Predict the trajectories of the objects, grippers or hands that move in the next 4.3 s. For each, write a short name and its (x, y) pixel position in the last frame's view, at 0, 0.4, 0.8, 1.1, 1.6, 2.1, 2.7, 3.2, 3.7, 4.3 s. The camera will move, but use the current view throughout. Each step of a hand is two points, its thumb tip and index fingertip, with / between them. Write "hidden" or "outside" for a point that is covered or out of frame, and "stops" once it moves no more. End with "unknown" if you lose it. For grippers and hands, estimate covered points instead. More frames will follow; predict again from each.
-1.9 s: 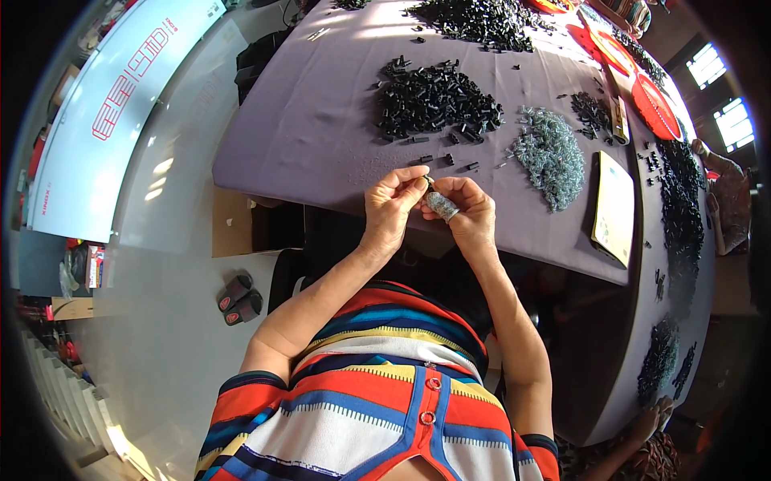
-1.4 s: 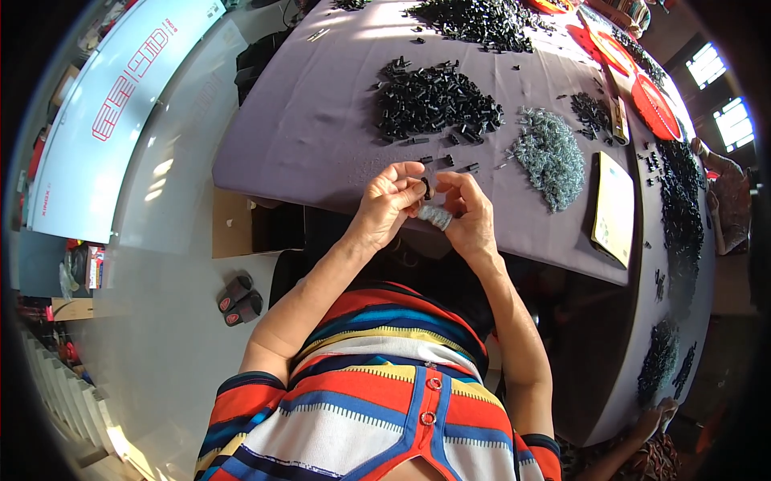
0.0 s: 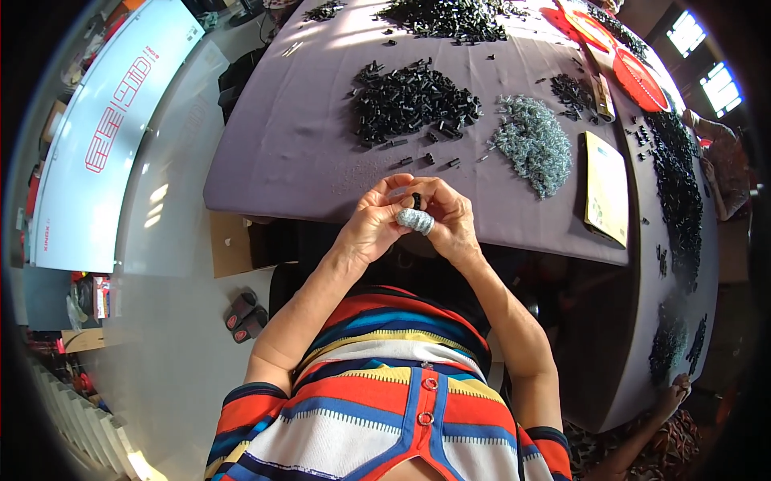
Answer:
small black plastic hair clip: (417, 201) (416, 197) (375, 188) (374, 193) hidden hidden hidden hidden hidden hidden
left hand: (405, 201)/(411, 177) (404, 194)/(409, 176) (372, 167)/(382, 172) (375, 167)/(382, 172) (404, 164)/(398, 156) (415, 155)/(413, 151) (389, 138)/(386, 133) (396, 145)/(394, 139) (392, 146)/(389, 143) (436, 176)/(438, 175)
right hand: (404, 212)/(414, 201) (404, 214)/(412, 193) (508, 169)/(498, 153) (494, 158)/(488, 153) (499, 179)/(489, 160) (490, 181)/(485, 166) (489, 187)/(482, 168) (488, 187)/(482, 168) (485, 187)/(480, 170) (451, 187)/(448, 174)

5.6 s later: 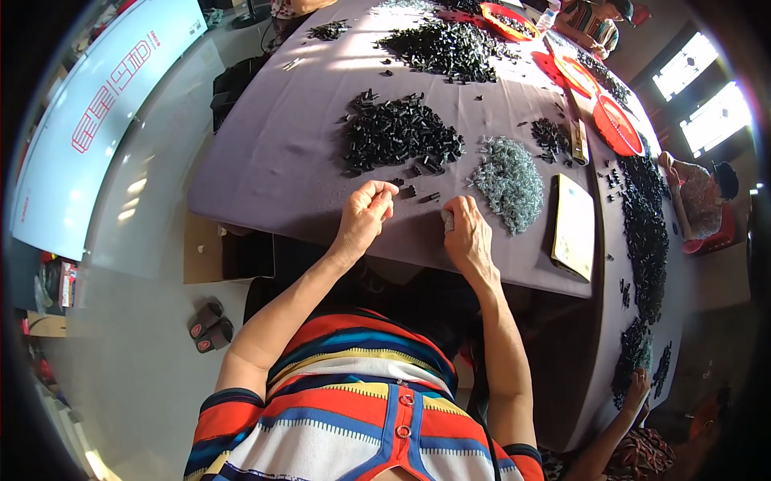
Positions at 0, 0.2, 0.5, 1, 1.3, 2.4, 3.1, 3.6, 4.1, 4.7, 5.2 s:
black plastic clip half: (396, 183) (396, 183) (396, 183) (397, 184) (397, 185) (426, 213) (425, 220) (418, 214) (376, 193) hidden hidden
left hand: (390, 192)/(398, 195) (399, 186)/(404, 190) (386, 181)/(386, 176) (393, 186)/(392, 180) (393, 187)/(393, 182) (419, 215)/(421, 208) (418, 221)/(425, 214) (420, 216)/(427, 211) (378, 199)/(378, 196) (182, 189)/(189, 188) (178, 215)/(182, 216)
right hand: (456, 223)/(451, 208) (457, 225)/(452, 208) (458, 225)/(454, 207) (455, 228)/(451, 209) (456, 228)/(451, 209) (442, 231)/(438, 212) (441, 231)/(438, 214) (435, 231)/(432, 212) (451, 224)/(443, 206) (440, 221)/(430, 206) (433, 222)/(424, 208)

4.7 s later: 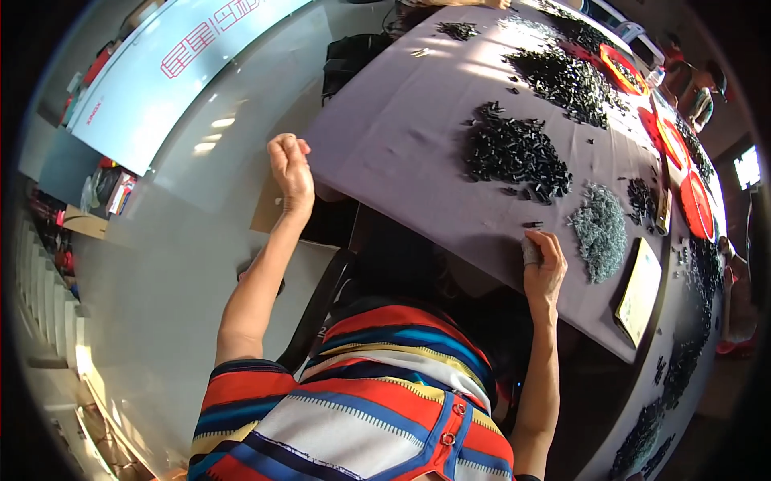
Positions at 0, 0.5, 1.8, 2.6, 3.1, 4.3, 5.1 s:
black plastic clip half: hidden hidden (440, 175) (441, 176) (440, 177) (529, 248) (535, 251)
left hand: (290, 137)/(297, 139) (271, 162)/(273, 164) (439, 177)/(442, 171) (439, 179)/(443, 172) (441, 179)/(446, 175) (528, 240)/(533, 242) (531, 248)/(540, 241)
right hand: (535, 250)/(532, 233) (529, 250)/(526, 234) (523, 207)/(517, 189) (525, 213)/(514, 195) (511, 215)/(500, 196) (535, 277)/(541, 256) (533, 269)/(538, 259)

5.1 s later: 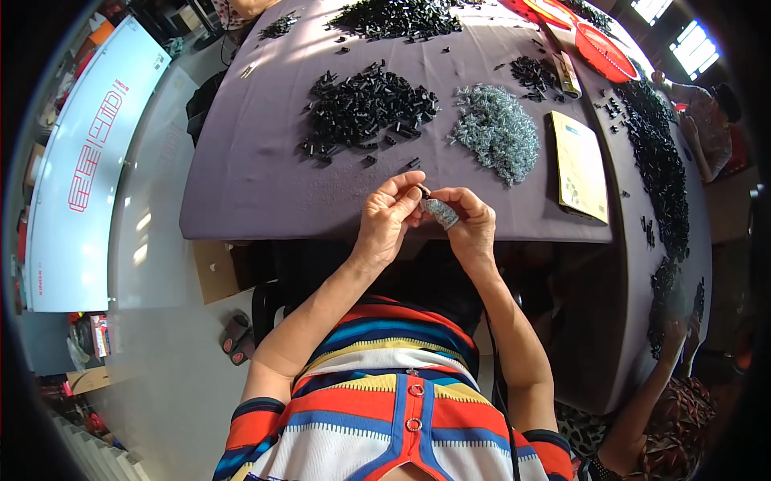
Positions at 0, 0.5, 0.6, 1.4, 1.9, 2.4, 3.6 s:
black plastic clip half: (423, 190) (418, 189) (417, 189) (413, 192) (417, 196) (413, 200) (429, 211)
black plastic clip half: (428, 196) (424, 195) (423, 195) (421, 197) (423, 201) (420, 205) (433, 214)
left hand: (416, 189)/(424, 177) (416, 194)/(419, 180) (415, 195)/(418, 182) (413, 195)/(417, 181) (417, 199)/(421, 188) (407, 200)/(409, 184) (417, 212)/(421, 191)
right hand: (434, 208)/(432, 196) (437, 208)/(435, 197) (437, 210)/(434, 198) (430, 219)/(430, 201) (429, 220)/(431, 206) (418, 220)/(424, 196) (429, 231)/(419, 201)

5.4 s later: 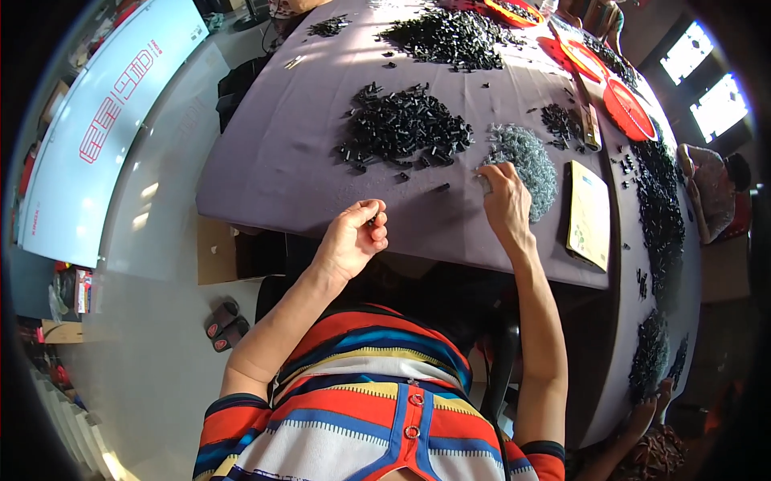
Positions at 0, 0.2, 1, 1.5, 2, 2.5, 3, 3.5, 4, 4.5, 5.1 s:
black plastic clip half: (441, 188) (441, 188) (444, 185) (460, 201) (460, 207) (456, 208) (430, 214) (376, 199) (374, 199) (377, 199) (423, 211)
left hand: (374, 205)/(381, 207) (372, 205)/(378, 205) (443, 191)/(442, 179) (453, 206)/(456, 198) (457, 209)/(462, 201) (448, 208)/(452, 204) (429, 214)/(436, 212) (375, 197)/(382, 196) (370, 194)/(378, 195) (371, 196)/(379, 194) (415, 203)/(423, 208)
right hand: (490, 187)/(481, 175) (488, 174)/(484, 171) (486, 207)/(487, 197) (473, 216)/(471, 201) (469, 218)/(469, 203) (467, 222)/(464, 207) (438, 216)/(441, 214) (416, 176)/(415, 168) (402, 172)/(394, 165) (407, 171)/(399, 161) (440, 226)/(439, 215)

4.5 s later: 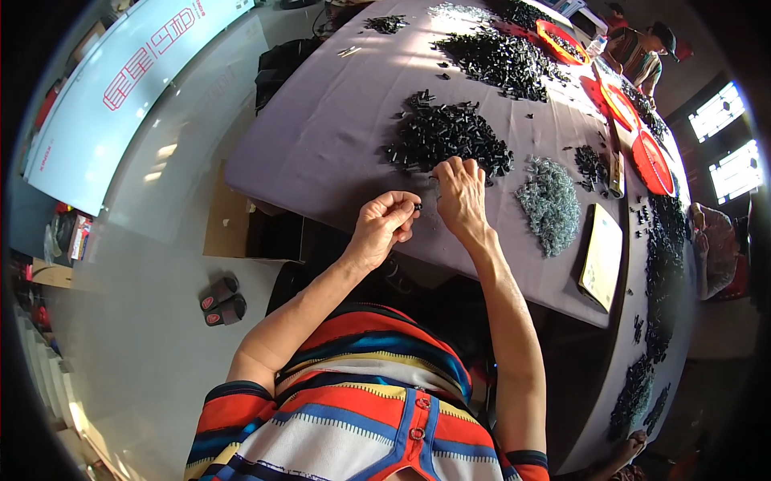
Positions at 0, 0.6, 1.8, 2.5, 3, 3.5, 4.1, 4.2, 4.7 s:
black plastic clip half: (417, 207) (455, 226) (458, 225) (461, 228) (463, 232) (463, 229) (465, 246) (466, 250) (477, 257)
black plastic clip half: hidden (465, 233) (461, 231) (465, 235) (468, 237) (466, 236) (468, 252) (469, 255) (479, 263)
left hand: (408, 203)/(416, 202) (449, 218)/(455, 223) (452, 226)/(460, 216) (454, 230)/(462, 219) (459, 234)/(464, 223) (456, 231)/(463, 221) (459, 242)/(462, 220) (460, 245)/(464, 222) (469, 252)/(468, 226)
right hand: (444, 184)/(438, 173) (467, 243)/(469, 233) (462, 244)/(465, 236) (469, 247)/(472, 242) (470, 248)/(474, 246) (466, 244)/(471, 244) (449, 261)/(464, 232) (448, 266)/(461, 237) (466, 279)/(471, 241)

